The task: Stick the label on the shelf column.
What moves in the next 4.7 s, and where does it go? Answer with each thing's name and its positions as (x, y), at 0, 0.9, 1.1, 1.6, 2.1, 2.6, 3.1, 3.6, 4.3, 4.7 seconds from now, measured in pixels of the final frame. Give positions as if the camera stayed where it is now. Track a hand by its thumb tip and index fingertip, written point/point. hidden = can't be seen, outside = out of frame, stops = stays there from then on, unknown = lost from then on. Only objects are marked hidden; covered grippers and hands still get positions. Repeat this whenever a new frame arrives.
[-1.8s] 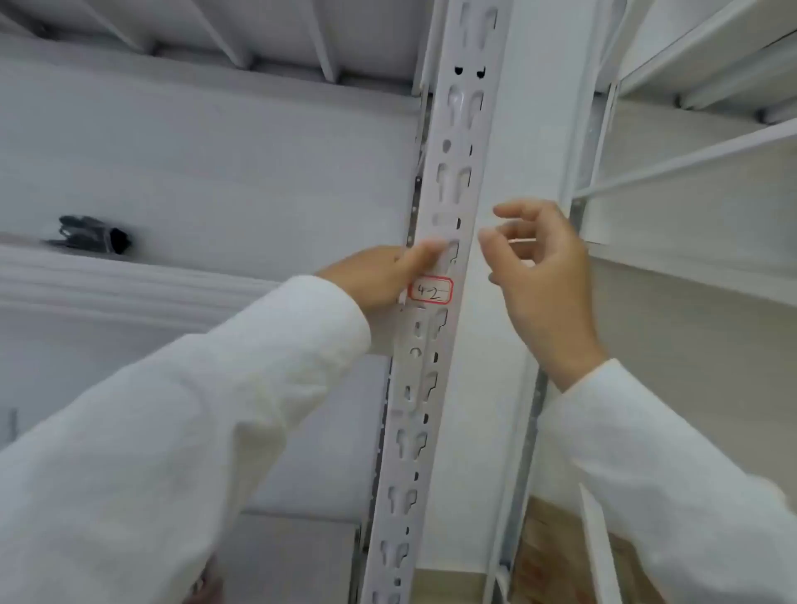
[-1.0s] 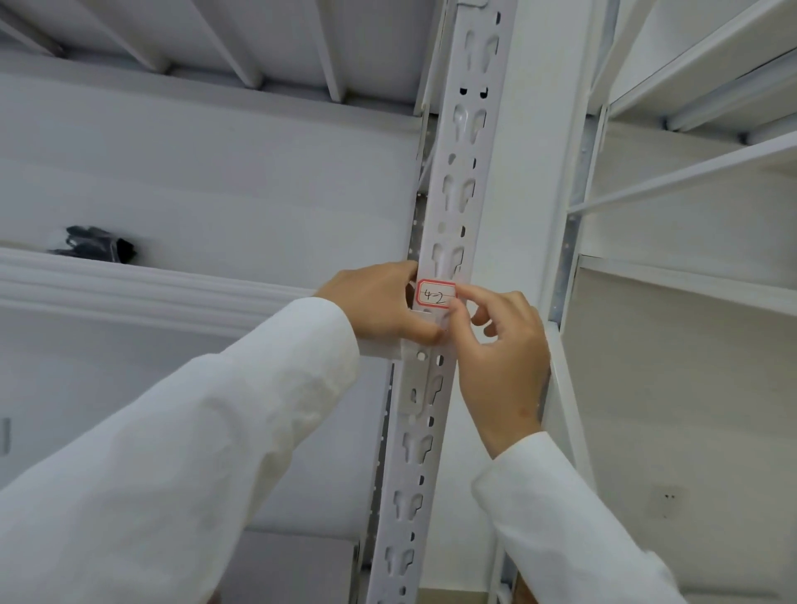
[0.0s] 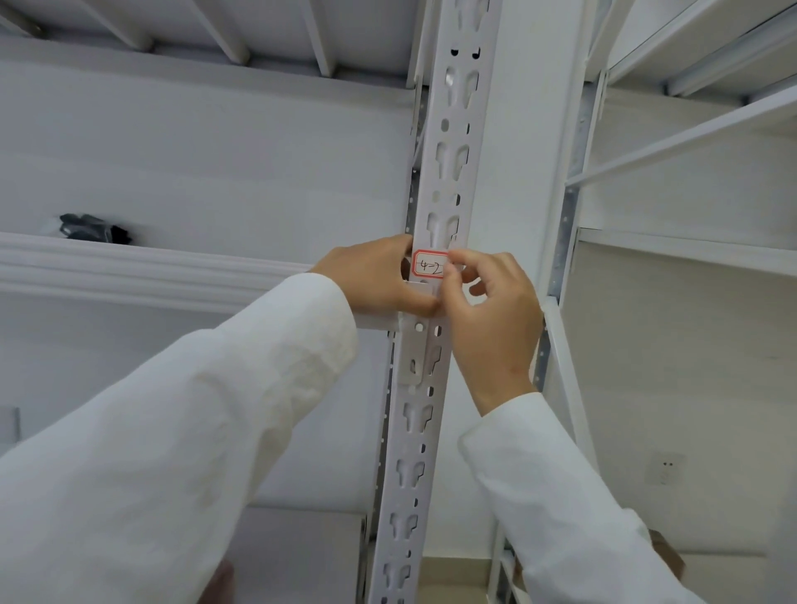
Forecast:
left hand: (452, 306)/(432, 272) (453, 304)/(431, 277) (454, 301)/(431, 277) (447, 304)/(431, 270) (450, 301)/(429, 274) (447, 303)/(420, 283) (444, 303)/(424, 271) (445, 304)/(421, 274) (445, 302)/(417, 278) (447, 298)/(423, 272)
right hand: (453, 261)/(446, 249) (448, 264)/(445, 253) (450, 263)/(447, 252) (460, 254)/(458, 247) (459, 249)/(452, 251) (448, 261)/(447, 256) (454, 250)/(441, 249) (437, 276)/(433, 282) (444, 267)/(443, 267) (451, 260)/(447, 257)

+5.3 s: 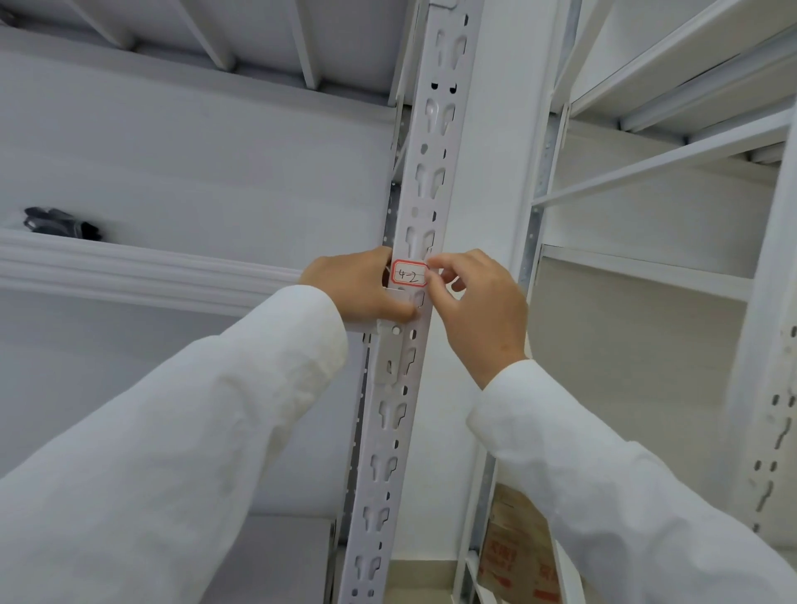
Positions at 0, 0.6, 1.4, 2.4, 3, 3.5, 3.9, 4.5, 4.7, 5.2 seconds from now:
left hand: (421, 300)/(398, 277) (420, 302)/(396, 274) (422, 302)/(396, 276) (418, 301)/(385, 283) (420, 303)/(386, 288) (413, 299)/(391, 276) stops
right hand: (432, 267)/(426, 262) (432, 267)/(426, 262) (431, 267)/(426, 260) (421, 271)/(418, 270) (419, 267)/(418, 269) (400, 260)/(401, 267) (396, 267)/(398, 257) (393, 270)/(400, 260) (396, 266)/(397, 264) (411, 258)/(407, 257)

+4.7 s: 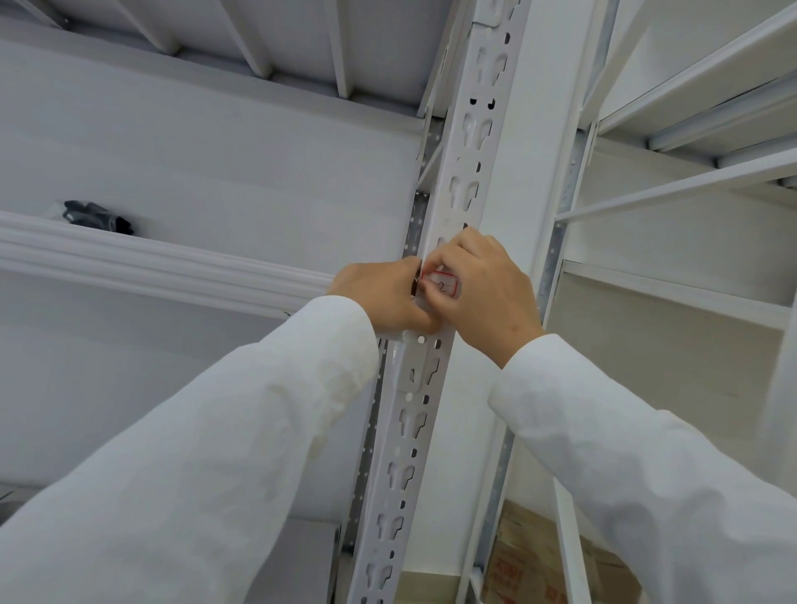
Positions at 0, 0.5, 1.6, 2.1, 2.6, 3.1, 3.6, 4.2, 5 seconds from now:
right hand: (427, 276)/(429, 274) (442, 268)/(438, 267) (440, 264)/(439, 260) (436, 258)/(435, 265) (423, 264)/(416, 249) (431, 280)/(434, 282) (432, 262)/(434, 275) (438, 274)/(433, 277) (441, 267)/(436, 271)

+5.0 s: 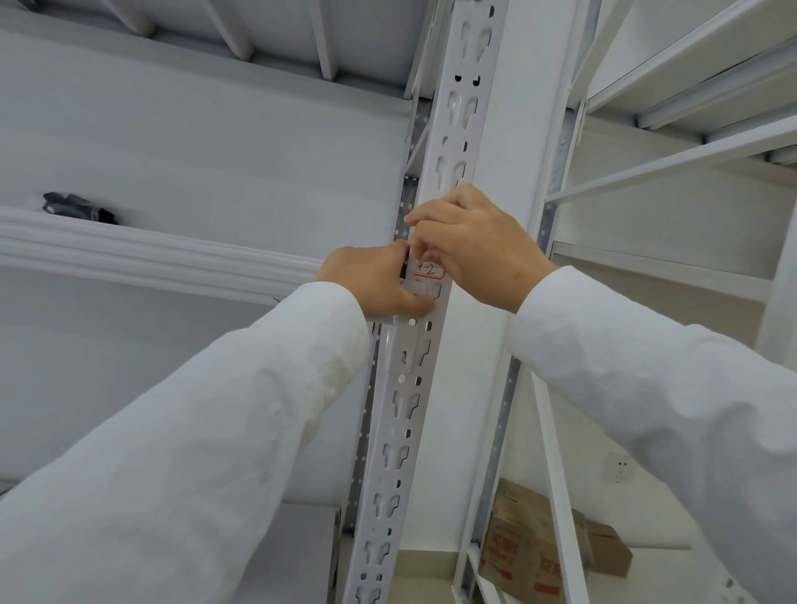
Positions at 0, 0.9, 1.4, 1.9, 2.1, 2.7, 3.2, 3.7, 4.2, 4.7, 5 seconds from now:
left hand: (433, 293)/(408, 262) (425, 296)/(398, 272) (429, 292)/(402, 268) (430, 292)/(398, 269) (427, 292)/(395, 271) (426, 292)/(399, 270) (425, 294)/(397, 272) (429, 296)/(397, 271) (430, 293)/(402, 271) (430, 292)/(406, 263) (432, 292)/(406, 261)
right hand: (429, 248)/(424, 253) (423, 266)/(429, 269) (441, 257)/(445, 266) (427, 273)/(439, 267) (435, 270)/(438, 275) (428, 271)/(438, 267) (423, 267)/(434, 271) (435, 271)/(437, 276) (434, 269)/(440, 262) (442, 252)/(423, 239) (434, 254)/(417, 250)

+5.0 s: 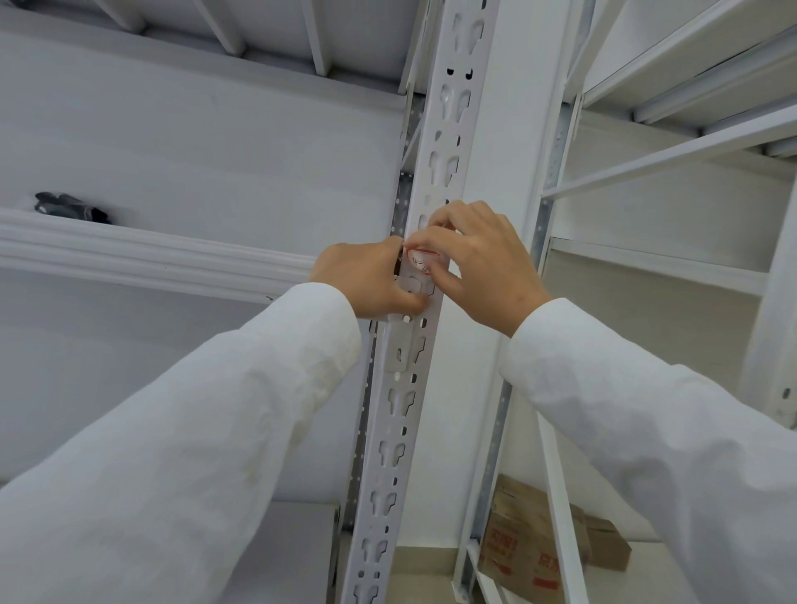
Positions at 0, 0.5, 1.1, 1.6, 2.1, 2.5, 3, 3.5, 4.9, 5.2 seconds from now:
right hand: (428, 250)/(412, 246) (436, 250)/(426, 255) (440, 251)/(431, 248) (438, 249)/(436, 251) (441, 244)/(435, 241) (439, 246)/(439, 253) (444, 255)/(441, 236) (442, 245)/(445, 252) (457, 256)/(456, 246) (425, 263)/(419, 248)

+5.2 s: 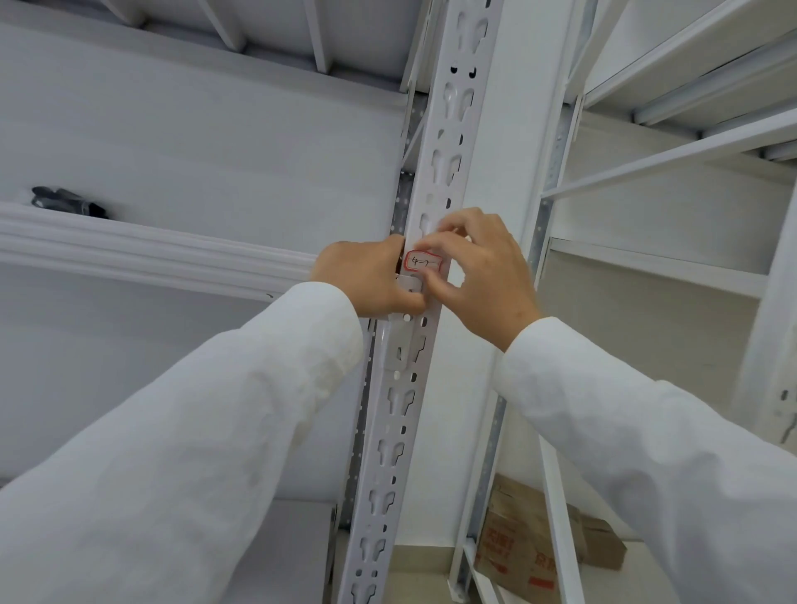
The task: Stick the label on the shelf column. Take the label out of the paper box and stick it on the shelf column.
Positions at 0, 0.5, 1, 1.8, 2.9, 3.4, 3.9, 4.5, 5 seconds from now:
red-bordered white label marked 4-2: (422, 262) (433, 264) (423, 261) (438, 262) (469, 251) (241, 416) (133, 543) hidden hidden
left hand: (425, 285)/(395, 264) (428, 289)/(396, 264) (425, 286)/(394, 263) (428, 290)/(399, 263) (424, 289)/(390, 262) (191, 468)/(185, 445) (57, 523)/(65, 526) (44, 537)/(57, 536) (177, 445)/(186, 448)
right hand: (427, 263)/(421, 247) (438, 249)/(432, 250) (411, 268)/(432, 272) (446, 255)/(441, 261) (478, 247)/(477, 260) (245, 410)/(242, 417) (133, 536)/(130, 549) (148, 545)/(150, 538) (232, 419)/(227, 427)

